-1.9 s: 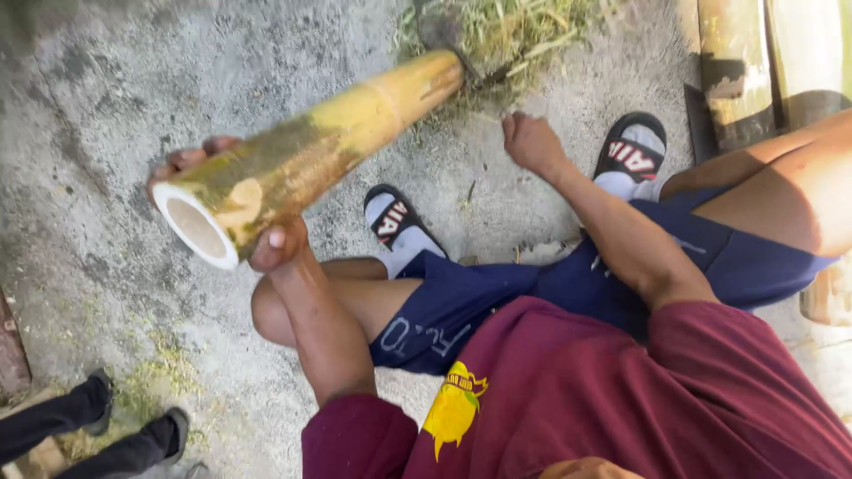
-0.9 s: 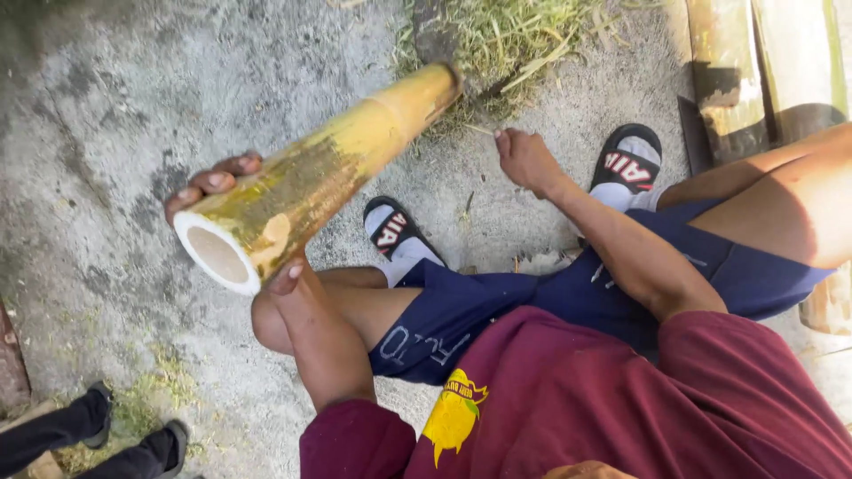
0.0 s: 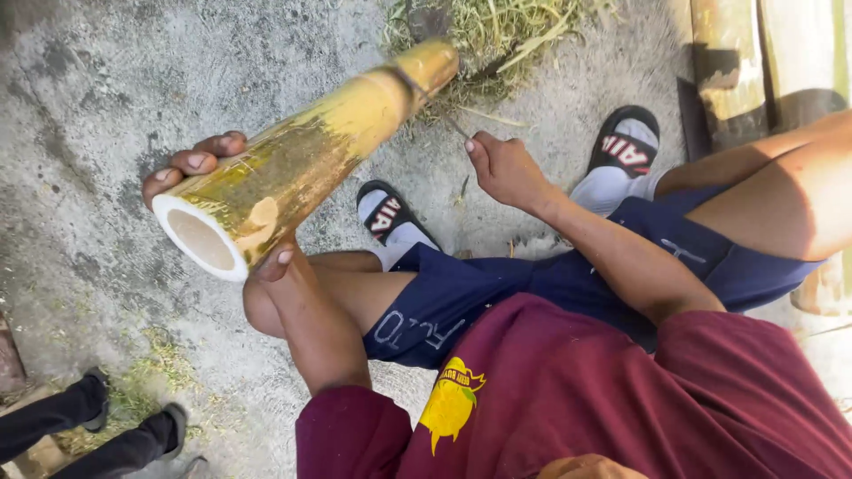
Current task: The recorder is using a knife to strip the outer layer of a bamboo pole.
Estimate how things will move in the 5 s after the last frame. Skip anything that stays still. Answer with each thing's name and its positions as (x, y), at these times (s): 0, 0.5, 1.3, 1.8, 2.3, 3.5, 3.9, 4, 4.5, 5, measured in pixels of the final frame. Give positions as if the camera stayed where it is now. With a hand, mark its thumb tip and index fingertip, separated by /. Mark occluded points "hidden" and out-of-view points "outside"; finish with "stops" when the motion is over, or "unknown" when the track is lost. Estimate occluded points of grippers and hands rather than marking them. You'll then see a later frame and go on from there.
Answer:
partly stripped bamboo pole: (314, 146) (312, 149) (312, 152) (310, 153) (314, 152) (271, 150) (276, 150) (281, 144) (288, 142) (287, 140)
long knife: (437, 108) (426, 113) (456, 99) (471, 94) (442, 104) (505, 78) (437, 104) (439, 95) (434, 104) (425, 104)
left hand: (291, 247)/(166, 177) (281, 239)/(156, 176) (289, 242)/(156, 184) (288, 242)/(160, 183) (294, 244)/(160, 182) (230, 206)/(117, 164) (227, 209)/(122, 172) (223, 210)/(125, 172) (236, 215)/(137, 175) (237, 214)/(147, 176)
right hand: (471, 143)/(477, 154) (467, 153)/(474, 162) (480, 131)/(489, 150) (491, 123)/(500, 137) (476, 139)/(484, 142) (513, 110)/(513, 132) (468, 145)/(475, 139) (467, 137)/(472, 142) (464, 135)/(472, 151) (458, 136)/(467, 148)

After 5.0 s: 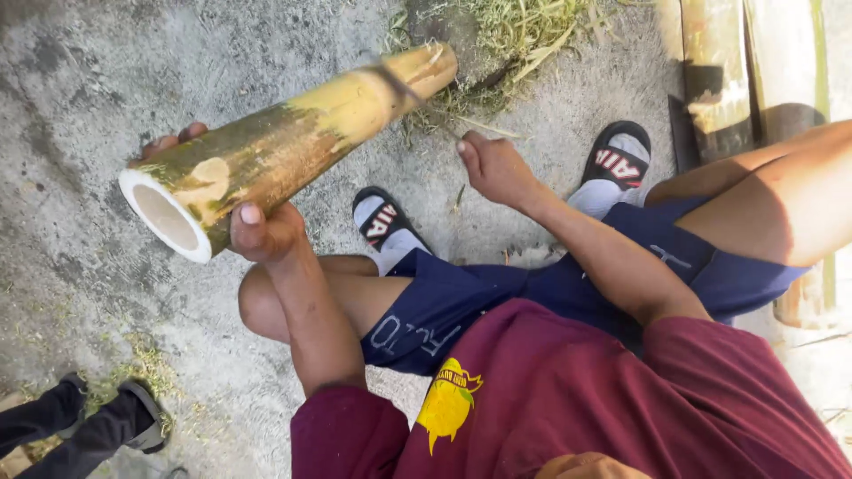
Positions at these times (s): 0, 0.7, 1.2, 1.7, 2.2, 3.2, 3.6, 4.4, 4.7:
long knife: (429, 110) (474, 93) (482, 96) (434, 114) (425, 130) (421, 115) (465, 105) (453, 107) (447, 116)
left hand: (244, 211)/(151, 169) (243, 212)/(137, 167) (241, 208)/(141, 162) (238, 214)/(130, 162) (236, 217)/(129, 165) (237, 218)/(137, 173) stops
right hand: (461, 143)/(469, 155) (492, 123)/(497, 140) (487, 129)/(493, 138) (466, 156)/(469, 149) (461, 167)/(466, 170) (459, 151)/(467, 157) (486, 132)/(494, 147) (481, 141)/(489, 152) (475, 148)/(479, 161)

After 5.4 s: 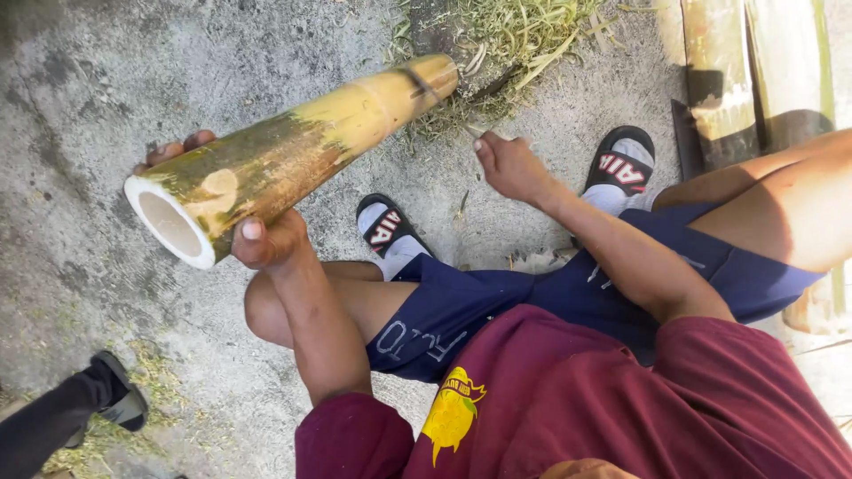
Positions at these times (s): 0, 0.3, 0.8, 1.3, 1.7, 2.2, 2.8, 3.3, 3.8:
partly stripped bamboo pole: (300, 148) (296, 146) (296, 149) (298, 142) (297, 152) (290, 144) (293, 144) (295, 149) (263, 132)
long knife: (447, 110) (448, 106) (470, 103) (465, 90) (467, 104) (473, 92) (473, 92) (459, 101) (496, 84)
left hand: (239, 220)/(141, 163) (241, 220)/(138, 165) (235, 213)/(130, 160) (239, 216)/(138, 163) (236, 213)/(140, 162) (240, 212)/(133, 157) (240, 214)/(135, 156) (241, 214)/(143, 158) (191, 181)/(134, 159)
right hand: (479, 143)/(484, 151) (477, 137)/(486, 147) (490, 129)/(497, 146) (491, 119)/(499, 137) (489, 130)/(493, 140) (494, 117)/(501, 141) (494, 116)/(499, 139) (483, 123)/(492, 143) (503, 115)/(508, 132)

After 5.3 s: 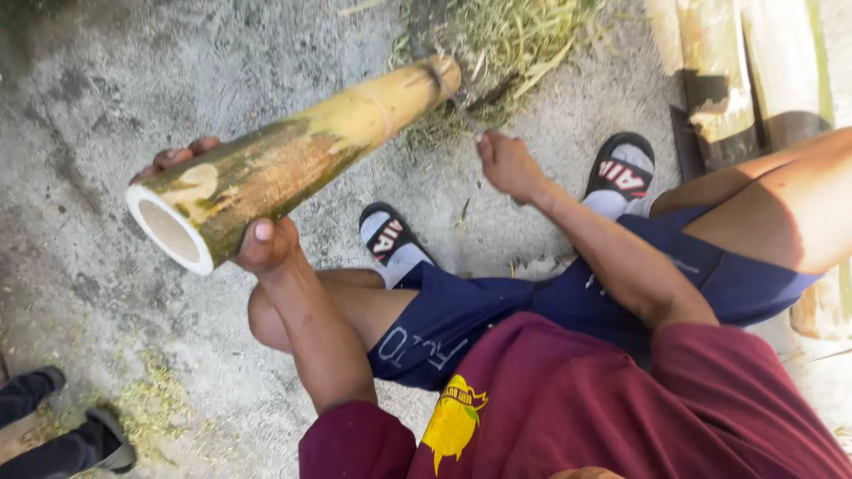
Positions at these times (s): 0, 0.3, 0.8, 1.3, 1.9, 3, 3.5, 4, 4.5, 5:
partly stripped bamboo pole: (304, 152) (303, 154) (302, 157) (298, 146) (296, 152) (305, 156) (298, 159) (294, 152) (309, 148) (440, 90)
long knife: (457, 104) (465, 108) (471, 112) (465, 107) (462, 106) (435, 129) (461, 121) (469, 114) (487, 105) hidden
left hand: (255, 216)/(134, 172) (252, 208)/(134, 164) (254, 216)/(144, 171) (252, 212)/(150, 171) (252, 214)/(143, 174) (254, 210)/(149, 173) (251, 208)/(143, 169) (255, 209)/(150, 173) (281, 194)/(170, 157) (503, 61)/(476, 35)
right hand: (480, 136)/(485, 147) (488, 138)/(492, 155) (490, 140)/(492, 161) (487, 134)/(493, 149) (483, 137)/(491, 151) (475, 153)/(480, 164) (483, 154)/(489, 169) (484, 149)/(493, 173) (504, 131)/(504, 156) unknown

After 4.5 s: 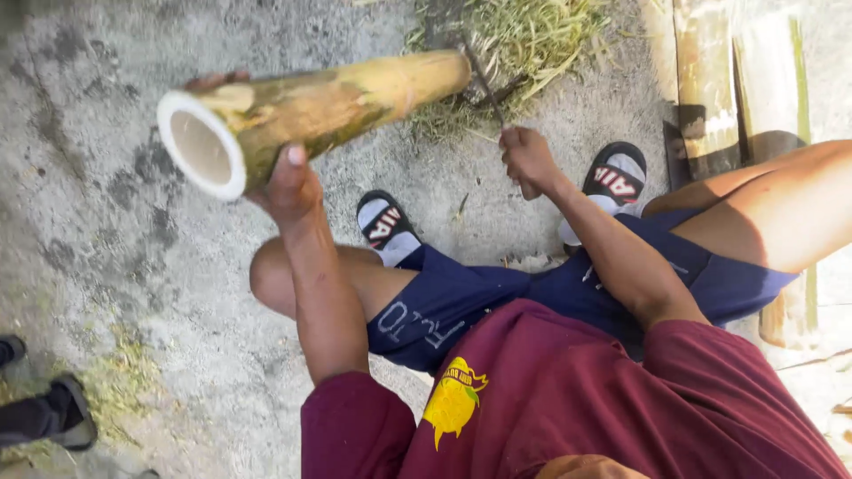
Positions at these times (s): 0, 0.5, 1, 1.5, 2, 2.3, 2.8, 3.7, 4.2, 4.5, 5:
partly stripped bamboo pole: (326, 106) (464, 52) (471, 79) (438, 118) hidden hidden hidden (305, 104) (313, 119) (311, 115) (302, 120)
long knife: (491, 98) hidden hidden hidden hidden hidden hidden (452, 103) (470, 103) (485, 92) (472, 104)
left hand: (295, 149)/(184, 103) (530, 21)/outside (503, 475)/outside (556, 458)/(551, 456) outside outside (487, 361)/(469, 346) (271, 165)/(195, 134) (294, 181)/(185, 127) (289, 180)/(191, 135) (268, 178)/(206, 150)

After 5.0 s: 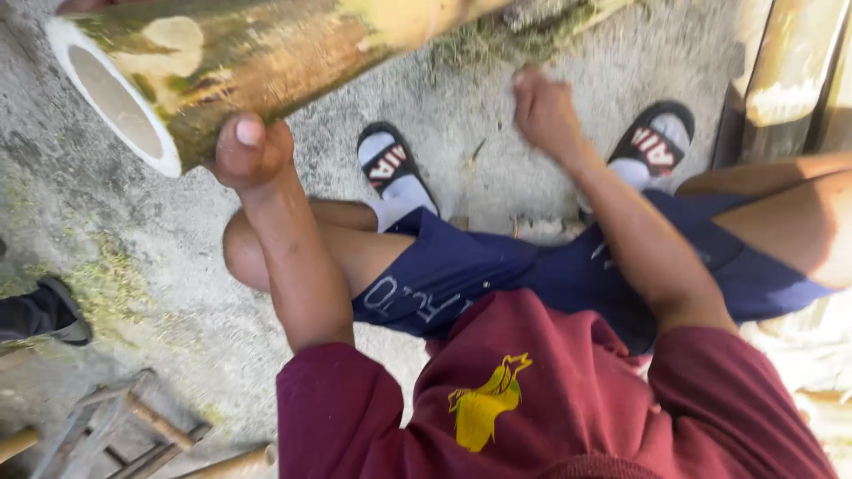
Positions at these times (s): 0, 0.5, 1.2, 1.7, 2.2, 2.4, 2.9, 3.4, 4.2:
partly stripped bamboo pole: (293, 40) (308, 60) (313, 48) (291, 24) (302, 36) (310, 37) (295, 19) (300, 22) (311, 36)
long knife: (511, 43) (530, 46) (510, 47) (537, 20) (504, 35) (516, 40) (511, 13) (538, 19) (487, 36)
left hand: (246, 118)/(162, 67) (273, 136)/(122, 49) (256, 123)/(165, 59) (251, 107)/(164, 45) (264, 127)/(116, 27) (257, 110)/(107, 14) (251, 99)/(99, 9) (252, 101)/(100, 9) (261, 105)/outside
right hand: (528, 58)/(527, 80) (535, 67)/(535, 87) (526, 73)/(526, 83) (537, 63)/(539, 82) (524, 97)/(525, 103) (523, 90)/(523, 108) (529, 81)/(527, 87) (538, 78)/(539, 96) (521, 79)/(524, 99)

